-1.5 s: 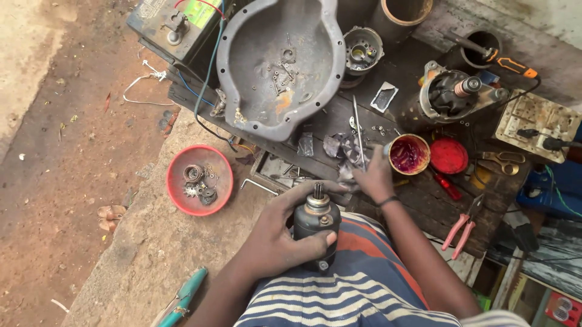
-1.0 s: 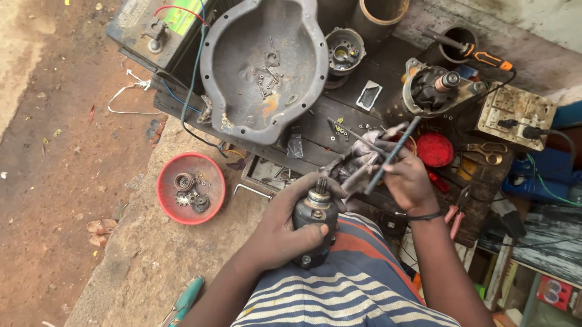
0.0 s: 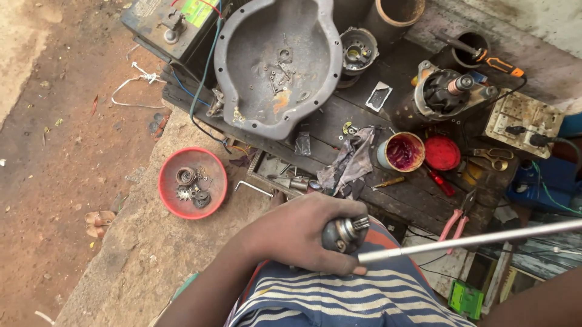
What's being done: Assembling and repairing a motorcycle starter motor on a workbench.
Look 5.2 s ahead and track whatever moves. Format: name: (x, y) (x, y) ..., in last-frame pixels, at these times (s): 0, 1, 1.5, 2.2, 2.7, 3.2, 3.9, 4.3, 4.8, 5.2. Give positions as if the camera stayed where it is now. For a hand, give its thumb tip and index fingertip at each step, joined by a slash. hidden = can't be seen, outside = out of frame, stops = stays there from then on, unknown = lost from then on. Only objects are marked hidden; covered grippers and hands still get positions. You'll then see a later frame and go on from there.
black starter motor: (340, 234) (342, 231) (340, 230) (335, 228) (334, 230) (333, 227) (329, 227) (324, 239) (327, 237) (326, 234)
T-handle socket wrench: hidden hidden (474, 200) (461, 188) (464, 188) (460, 185) (458, 175) (455, 172) (460, 179) (462, 168)
left hand: (358, 275)/(352, 236) (356, 268)/(364, 222) (351, 274)/(358, 237) (350, 268)/(354, 242) (349, 266)/(352, 240) (349, 265)/(352, 241) (362, 241)/(361, 227) (334, 183)/(367, 207) (339, 183)/(364, 196) (338, 180)/(363, 206)

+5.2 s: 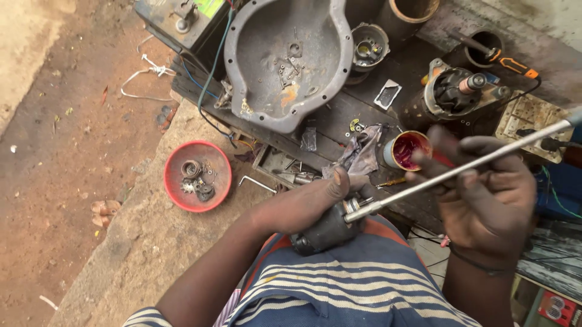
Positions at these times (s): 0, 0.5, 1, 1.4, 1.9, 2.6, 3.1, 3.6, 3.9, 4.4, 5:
black starter motor: (329, 229) (341, 222) (345, 228) (348, 225) (346, 226) (344, 228) (340, 227) (337, 228) (339, 229) (343, 229) (340, 232)
T-handle socket wrench: (473, 165) (523, 164) (376, 155) (358, 162) (358, 162) (359, 161) (349, 163) (342, 163) (342, 164) (354, 161) (342, 178)
left hand: (343, 174)/(368, 202) (352, 173)/(372, 185) (361, 167)/(366, 183) (366, 175)/(367, 191) (364, 181)/(371, 192) (357, 187)/(365, 190) (347, 187)/(358, 188) (343, 186)/(349, 181) (345, 189)/(350, 178) (348, 183)/(354, 168) (339, 206)/(344, 197)
right hand: (477, 164)/(467, 146) (529, 159)/(517, 150) (371, 223)/(371, 209) (372, 216)/(376, 199) (373, 213)/(375, 202) (365, 208)/(368, 201) (356, 206)/(359, 199) (354, 207)/(353, 201) (355, 210)/(354, 204) (359, 207)/(359, 205) (363, 219)/(355, 205)

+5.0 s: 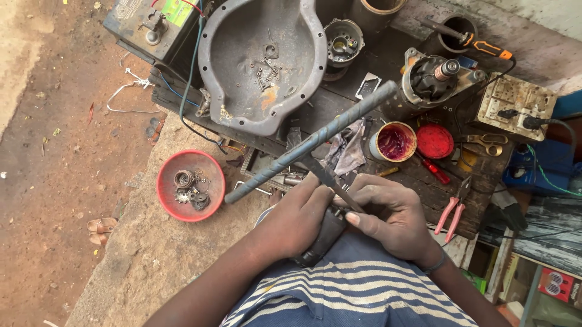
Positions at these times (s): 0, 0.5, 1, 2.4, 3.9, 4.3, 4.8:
black starter motor: (327, 233) (314, 218) (316, 226) (322, 218) (326, 222) (335, 231) (335, 233)
T-handle socket wrench: (325, 178) (308, 186) (305, 197) (350, 169) (463, 158) (470, 167) (470, 184)
left hand: (325, 206)/(330, 197) (328, 208)/(318, 174) (321, 212)/(319, 200) (343, 220)/(335, 208) (346, 237)/(332, 221) (358, 250)/(361, 224) (359, 252)/(355, 224)
right hand: (348, 218)/(340, 204) (344, 223)/(330, 205) (345, 229)/(333, 201) (370, 220)/(365, 205) (484, 151)/(467, 152) (478, 169)/(470, 171) (461, 194)/(453, 194)

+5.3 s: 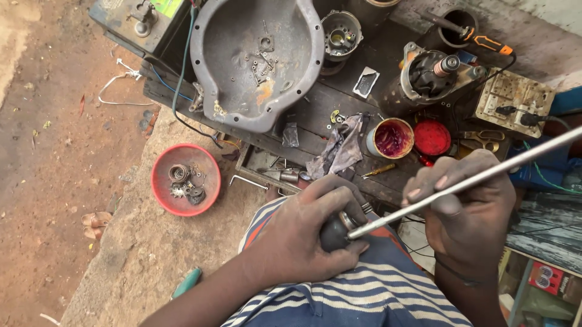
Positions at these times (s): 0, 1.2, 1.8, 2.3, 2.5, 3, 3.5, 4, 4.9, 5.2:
black starter motor: (336, 231) (363, 212) (363, 223) (359, 228) (360, 229) (357, 229) (354, 229) (356, 229) (359, 229) (362, 227)
T-handle socket wrench: (473, 181) (335, 138) (330, 139) (336, 141) (335, 141) (337, 142) (335, 139) (342, 138) (346, 134) (348, 134)
left hand: (359, 251)/(356, 217) (360, 224)/(362, 208) (359, 204)/(366, 194) (351, 213)/(368, 198) (351, 212)/(369, 198) (344, 210)/(365, 193) (339, 210)/(360, 193) (348, 211)/(365, 194) (357, 214)/(369, 202) (360, 214)/(372, 201)
right hand: (446, 199)/(446, 191) (353, 259)/(349, 182) (354, 255)/(346, 180) (354, 251)/(343, 186) (357, 251)/(341, 190) (356, 247)/(340, 191) (357, 244)/(338, 190) (361, 239)/(338, 189) (365, 238)/(344, 192) (367, 238)/(344, 188)

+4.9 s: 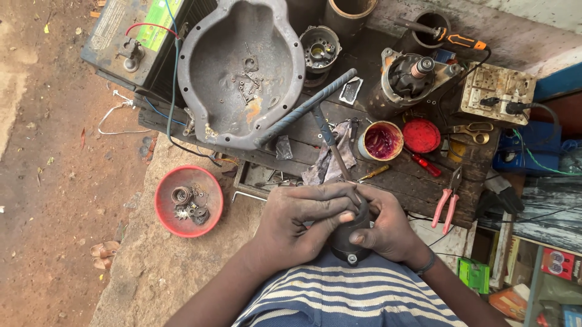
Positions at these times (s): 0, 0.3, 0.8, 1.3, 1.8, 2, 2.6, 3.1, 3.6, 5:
black starter motor: (350, 232) (352, 230) (355, 228) (352, 227) (350, 227) (355, 223) (353, 217) (354, 223) stops
left hand: (345, 217)/(354, 205) (347, 218)/(357, 204) (349, 219)/(360, 203) (354, 212)/(360, 199) (357, 209)/(367, 199) (356, 200)/(361, 192) (350, 211)/(351, 195) (355, 213)/(356, 200) (357, 212)/(354, 200) (355, 208)/(339, 188)
right hand: (357, 240)/(336, 197) (358, 240)/(336, 194) (357, 235)/(336, 196) (355, 234)/(337, 198) (356, 232)/(334, 191) (356, 227)/(336, 188) (354, 234)/(337, 187) (353, 237)/(335, 187) (352, 237)/(336, 183) (353, 239)/(343, 180)

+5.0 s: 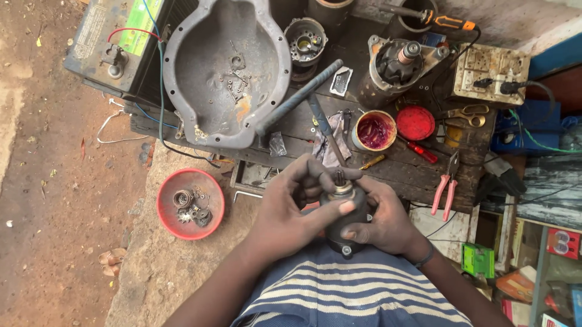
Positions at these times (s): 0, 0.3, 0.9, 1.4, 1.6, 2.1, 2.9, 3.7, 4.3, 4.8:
black starter motor: (346, 219) (344, 216) (346, 215) (355, 211) (365, 212) (375, 220) (374, 223) (373, 224) (373, 224) (380, 221)
T-handle socket wrench: (326, 130) (324, 129) (327, 125) (408, 112) (534, 115) (532, 135) (522, 138) (527, 145) (525, 148) (536, 146)
left hand: (345, 205)/(327, 186) (348, 205)/(333, 172) (353, 208)/(346, 160) (367, 234)/(373, 169) (385, 245)/(398, 180) (395, 251)/(409, 190) (392, 253)/(412, 196) (395, 257)/(411, 200) (392, 255)/(400, 208) (406, 253)/(409, 192)
right hand: (346, 236)/(335, 176) (345, 234)/(336, 172) (347, 232)/(336, 177) (415, 162)/(390, 170) (522, 136)/(486, 145) (499, 158)/(463, 148) (462, 181)/(461, 165) (443, 192)/(453, 143) (449, 193)/(441, 155) (444, 185)/(446, 166)

